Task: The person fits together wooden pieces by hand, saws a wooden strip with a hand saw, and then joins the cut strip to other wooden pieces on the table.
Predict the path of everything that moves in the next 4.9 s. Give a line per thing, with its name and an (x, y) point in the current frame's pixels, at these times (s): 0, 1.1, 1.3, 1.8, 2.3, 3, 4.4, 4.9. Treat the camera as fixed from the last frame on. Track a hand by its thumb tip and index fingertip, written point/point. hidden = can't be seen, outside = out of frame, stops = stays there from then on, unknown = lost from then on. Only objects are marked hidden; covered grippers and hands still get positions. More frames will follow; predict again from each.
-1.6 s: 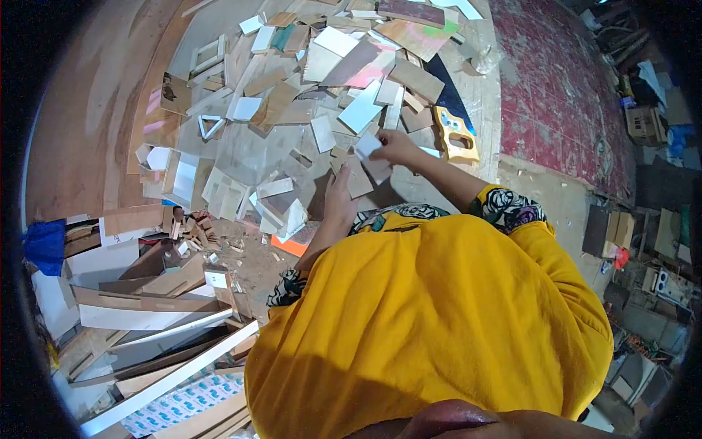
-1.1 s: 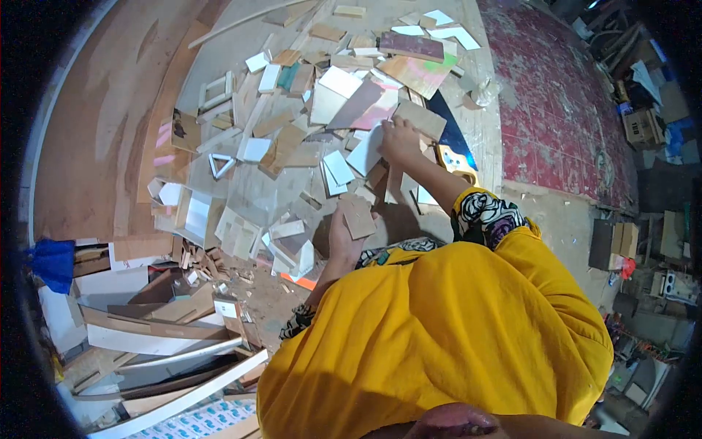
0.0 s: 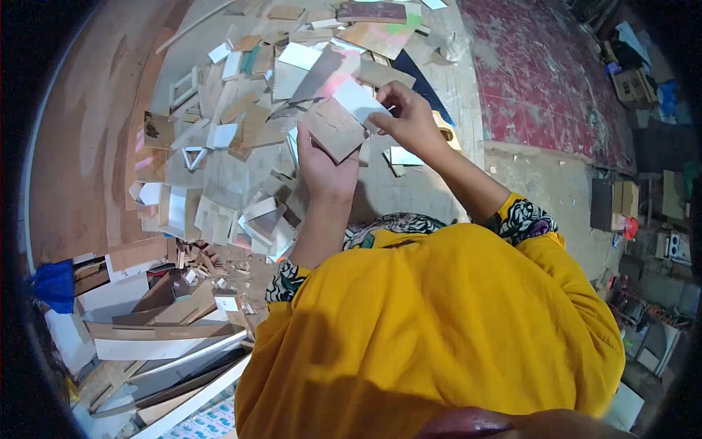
square brown plywood panel: (333, 128) (358, 123) (354, 128) (356, 134) (356, 136) (335, 137) (380, 177) (383, 171)
small white-faced plywood piece: (360, 102) (385, 103) (390, 112) (389, 120) (388, 122) (367, 126) (405, 181) (411, 179)
small white-faced plywood piece: (407, 156) (407, 156) (407, 156) (407, 156) (407, 156) (407, 156) (358, 168) (352, 161)
left hand: (300, 125)/(321, 104) (317, 108)/(351, 81) (313, 116)/(345, 91) (318, 123)/(344, 92) (316, 124)/(347, 99) (302, 123)/(328, 102) (348, 145)/(374, 135) (346, 148)/(378, 134)
right hand: (372, 116)/(379, 106) (393, 119)/(386, 119) (398, 122)/(389, 118) (398, 133)/(395, 126) (395, 131)/(393, 131) (408, 135)/(403, 110) (385, 162)/(360, 167) (385, 142)/(360, 132)

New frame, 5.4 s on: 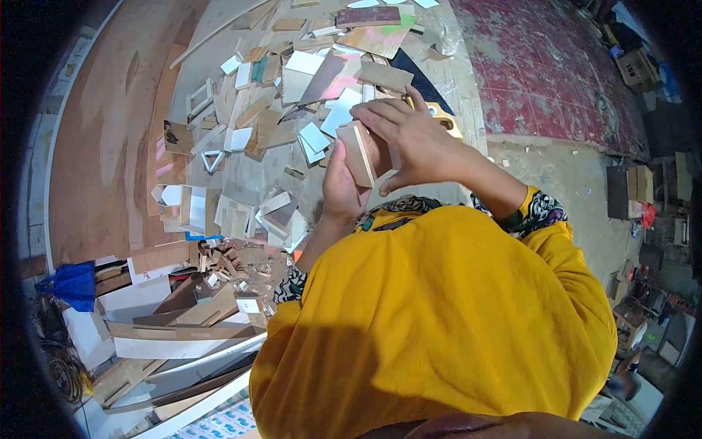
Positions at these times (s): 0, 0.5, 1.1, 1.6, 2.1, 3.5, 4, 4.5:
square brown plywood panel: (377, 151) (383, 157) (355, 149) (301, 170) (305, 180) (329, 161) (352, 154) (369, 154)
small white-faced plywood piece: hidden hidden (383, 145) (321, 159) (324, 172) (358, 150) (368, 155) hidden
small white-faced plywood piece: (356, 155) (362, 159) (332, 152) (285, 175) (288, 187) (301, 170) (324, 160) (343, 159)
small narrow wooden block: (401, 156) (401, 156) (401, 156) (394, 144) (388, 144) stops
left hand: (334, 139)/(367, 122) (338, 144)/(369, 124) (319, 137)/(350, 116) (278, 166)/(295, 145) (281, 176)/(299, 156) (296, 152)/(314, 122) (305, 152)/(331, 131) (326, 149)/(319, 124)
right hand: (386, 179)/(360, 115) (382, 171)/(358, 119) (386, 125)/(369, 117) (399, 155)/(405, 148) (390, 120)/(386, 116) (357, 183)/(327, 110) (363, 192)/(318, 123) (359, 195)/(320, 119)

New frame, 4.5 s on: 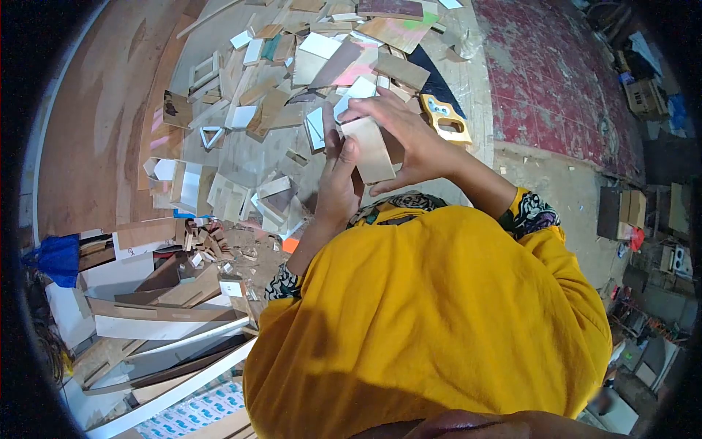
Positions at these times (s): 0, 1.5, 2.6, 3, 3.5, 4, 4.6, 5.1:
square brown plywood panel: (389, 148) (347, 152) (359, 156) (361, 159) (341, 128) (304, 140) (292, 114) (287, 125)
small white-faced plywood piece: hidden (366, 146) (380, 145) (381, 148) (360, 108) (320, 123) (306, 102) (303, 113)
small white-faced plywood piece: (370, 150) (399, 74) (368, 62) stops
left hand: (347, 137)/(339, 110) (324, 146)/(338, 132) (346, 149)/(360, 140) (348, 150)/(362, 142) (319, 126)/(336, 107) (281, 141)/(294, 127) (274, 114)/(288, 103) (260, 124)/(281, 112)
right hand: (375, 189)/(350, 104) (393, 89)/(400, 78) (381, 144)/(375, 137) (383, 147)/(379, 139) (375, 108)/(365, 106) (468, 213)/(427, 210) (402, 70)/(372, 75) (362, 100)/(352, 90)

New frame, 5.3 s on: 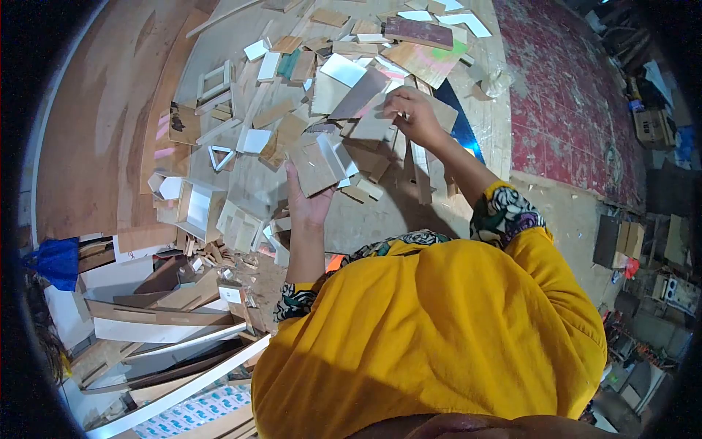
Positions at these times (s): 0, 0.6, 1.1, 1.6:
square brown plywood panel: (313, 167) (368, 190) (371, 203) (378, 216)
small white-faced plywood piece: (332, 157) (388, 190) (393, 204) (398, 214)
longer white rectangular board: (374, 123) (383, 160) (390, 182) (397, 197)
left hand: (284, 165)/(305, 149) (347, 176)/(365, 165) (347, 190)/(368, 178) (358, 204)/(374, 186)
right hand: (396, 118)/(389, 111) (415, 157)/(392, 145) (422, 177)/(400, 166) (435, 192)/(407, 182)

